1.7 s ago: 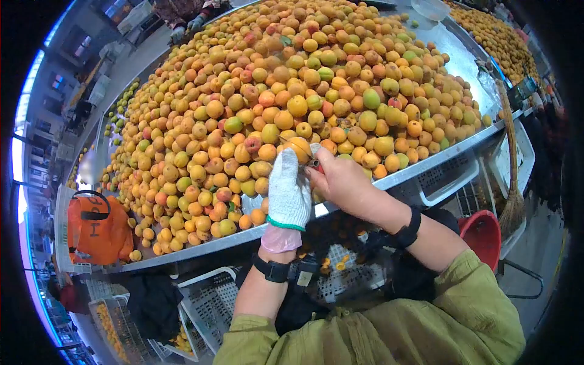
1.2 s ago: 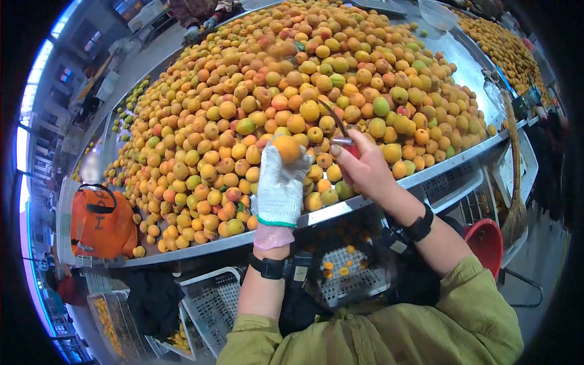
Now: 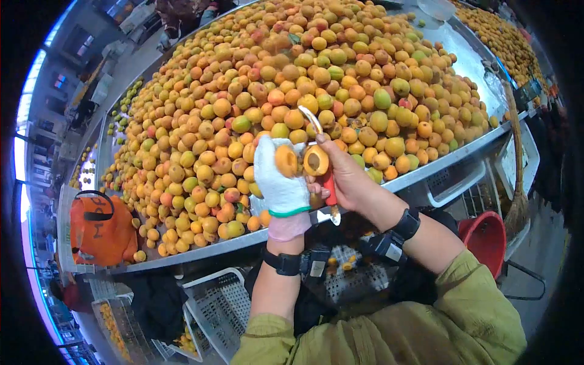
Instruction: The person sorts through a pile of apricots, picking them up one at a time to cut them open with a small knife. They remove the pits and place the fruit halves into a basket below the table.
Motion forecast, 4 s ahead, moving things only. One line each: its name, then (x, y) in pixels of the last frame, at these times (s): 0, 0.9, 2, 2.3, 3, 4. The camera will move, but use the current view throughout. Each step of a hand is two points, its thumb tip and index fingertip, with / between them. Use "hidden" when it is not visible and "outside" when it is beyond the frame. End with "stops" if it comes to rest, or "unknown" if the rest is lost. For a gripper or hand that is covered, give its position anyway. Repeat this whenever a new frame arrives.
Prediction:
red-handled curved pitting knife: (326, 164) (321, 150) (333, 144) (376, 107) (363, 110) (359, 124)
orange apricot: (301, 162) (297, 158) (313, 164) (323, 170) (334, 177) (325, 174)
left hand: (292, 142)/(289, 144) (278, 141)/(294, 131) (293, 153)/(311, 139) (303, 152)/(324, 149) (316, 156)/(331, 153) (290, 150)/(327, 155)
right hand: (317, 140)/(304, 158) (305, 173)/(312, 153) (314, 144)/(310, 139) (371, 92)/(354, 102) (341, 103)/(339, 112) (367, 104)/(356, 109)

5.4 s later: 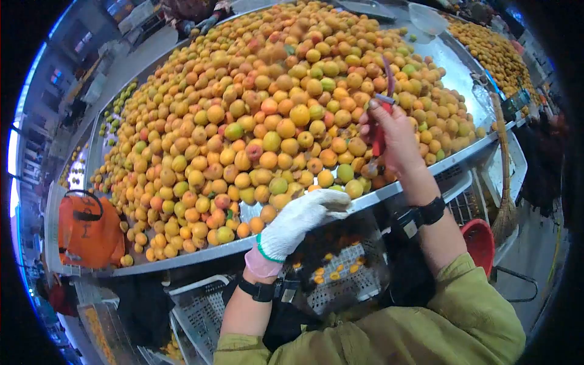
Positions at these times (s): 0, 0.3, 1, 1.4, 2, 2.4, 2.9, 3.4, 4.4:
red-handled curved pitting knife: (381, 111) (350, 129) (269, 176) (263, 169) (292, 161) (325, 161) (382, 123) (339, 157) (348, 159)
yellow apricot: hidden hidden hidden (300, 143) (312, 149) (321, 154) (334, 161) (329, 156) (298, 152)
left hand: (328, 211)/(344, 201) (331, 193)/(334, 170) (269, 169)/(280, 165) (258, 159)/(277, 156) (289, 156)/(308, 158) (338, 171)/(342, 162) (335, 162)/(324, 140) (316, 158)/(319, 137) (304, 165)/(293, 135)
right hand: (373, 102)/(369, 107) (318, 158)/(315, 154) (302, 125)/(299, 107) (308, 151)/(307, 131) (327, 147)/(326, 134) (325, 171)/(323, 153) (374, 116)/(363, 121) (325, 165)/(331, 145) (333, 162)/(348, 168)

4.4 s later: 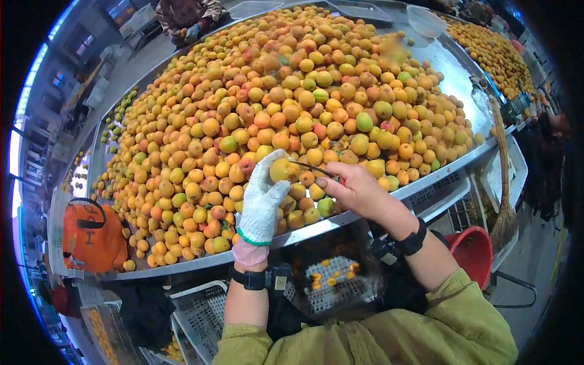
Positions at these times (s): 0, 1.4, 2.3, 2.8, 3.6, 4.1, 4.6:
red-handled curved pitting knife: (334, 177) (314, 188) (310, 195) (319, 186) (306, 201) (336, 167) (342, 156)
yellow apricot: (284, 171) (281, 174) (269, 171) (277, 169) (274, 170) (316, 174) (316, 162)
left hand: (289, 184)/(280, 154) (278, 178)/(285, 160) (259, 175)/(276, 160) (286, 174)/(267, 152) (268, 177)/(282, 165) (317, 177)/(313, 167) (318, 162)/(318, 162)
right hand: (318, 182)/(335, 185) (308, 197)/(317, 193) (303, 203)/(315, 196) (310, 194)/(321, 188) (299, 205)/(310, 195) (324, 169)/(331, 168) (332, 159)/(339, 161)

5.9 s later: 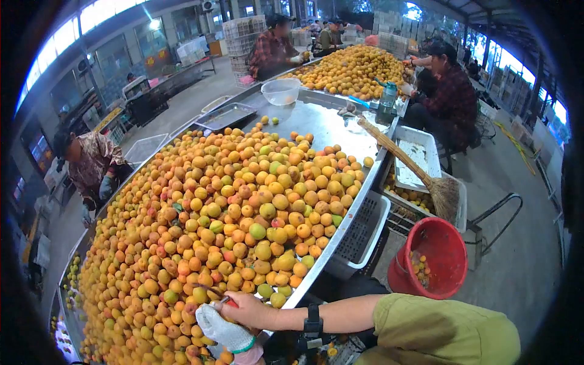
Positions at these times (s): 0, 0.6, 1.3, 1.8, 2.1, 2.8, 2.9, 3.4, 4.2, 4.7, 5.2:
red-handled curved pitting knife: (228, 300) (226, 301) (243, 316) (252, 324) (234, 308) (230, 282) (236, 264) (247, 248) (235, 290) (247, 252) (253, 242)
yellow apricot: hidden hidden hidden hidden (216, 327) (232, 310) (231, 307) (254, 301) (238, 305) (233, 303) (256, 301)
left hand: (213, 309)/(206, 307) (212, 304)/(212, 306) (232, 306)/(229, 311) (248, 317)/(243, 323) (177, 315)/(184, 313) (212, 299)/(223, 290) (214, 299)/(225, 290) (238, 293)/(252, 286) (214, 296)/(228, 286) (215, 295)/(228, 289) (241, 292)/(251, 285)
right hand: (217, 304)/(224, 307) (216, 306)/(224, 307) (224, 303)/(228, 322) (224, 312)/(229, 328) (226, 322)/(226, 321) (223, 295)/(220, 286) (222, 270)/(223, 264) (232, 247)/(238, 254) (233, 303)/(226, 289) (235, 251)/(234, 253) (247, 232)/(246, 244)

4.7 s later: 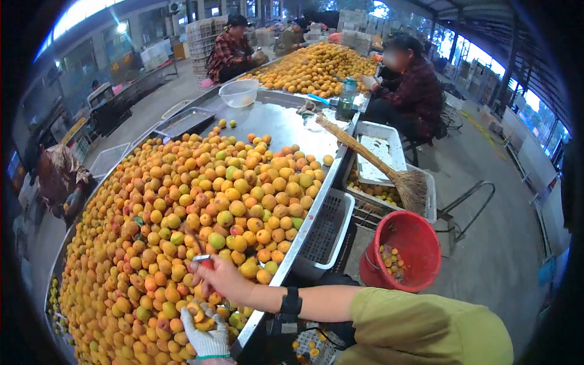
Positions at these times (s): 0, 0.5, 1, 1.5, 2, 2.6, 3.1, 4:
red-handled curved pitting knife: (205, 264) (209, 254) (206, 264) (190, 282) (195, 297) (195, 307) (199, 266) (409, 204)
yellow apricot: (200, 317) (222, 313) (225, 316) (227, 321) (191, 317) (180, 317) (185, 321) hidden
left hand: (181, 309)/(193, 303) (205, 305)/(215, 296) (210, 306)/(215, 299) (207, 309)/(221, 304) (192, 320)/(179, 309) (179, 317)/(176, 311) (175, 322)/(175, 308) outside
right hand: (192, 264)/(193, 266) (201, 245)/(203, 257) (195, 259)/(201, 272) (178, 281)/(192, 294) (185, 309)/(192, 302) (189, 316)/(191, 309) (188, 275)/(192, 271) (413, 177)/(407, 190)

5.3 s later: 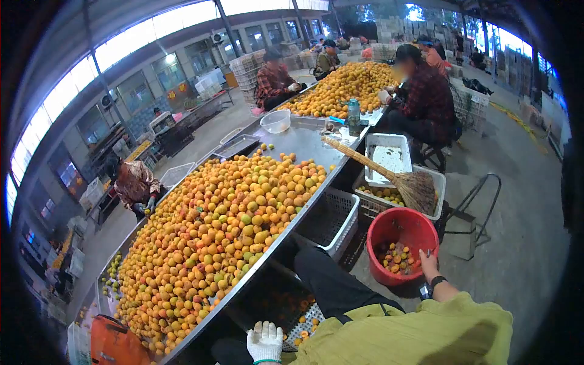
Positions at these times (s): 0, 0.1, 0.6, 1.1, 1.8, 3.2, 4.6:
red-handled curved pitting knife: (422, 258) (422, 256) (354, 253) (259, 306) (226, 337) (270, 193) (211, 255)
left hand: (250, 331)/(258, 325) (250, 331)/(259, 325) (287, 307)/(289, 296) (273, 317)/(279, 311) (235, 349)/(250, 338) (199, 251)/(207, 249) (198, 258)/(206, 253)
right hand: (420, 253)/(423, 259) (421, 246)/(421, 254) (347, 250)/(344, 254) (294, 310)/(278, 293) (351, 284)/(347, 277) (262, 193)/(264, 196) (205, 258)/(206, 252)

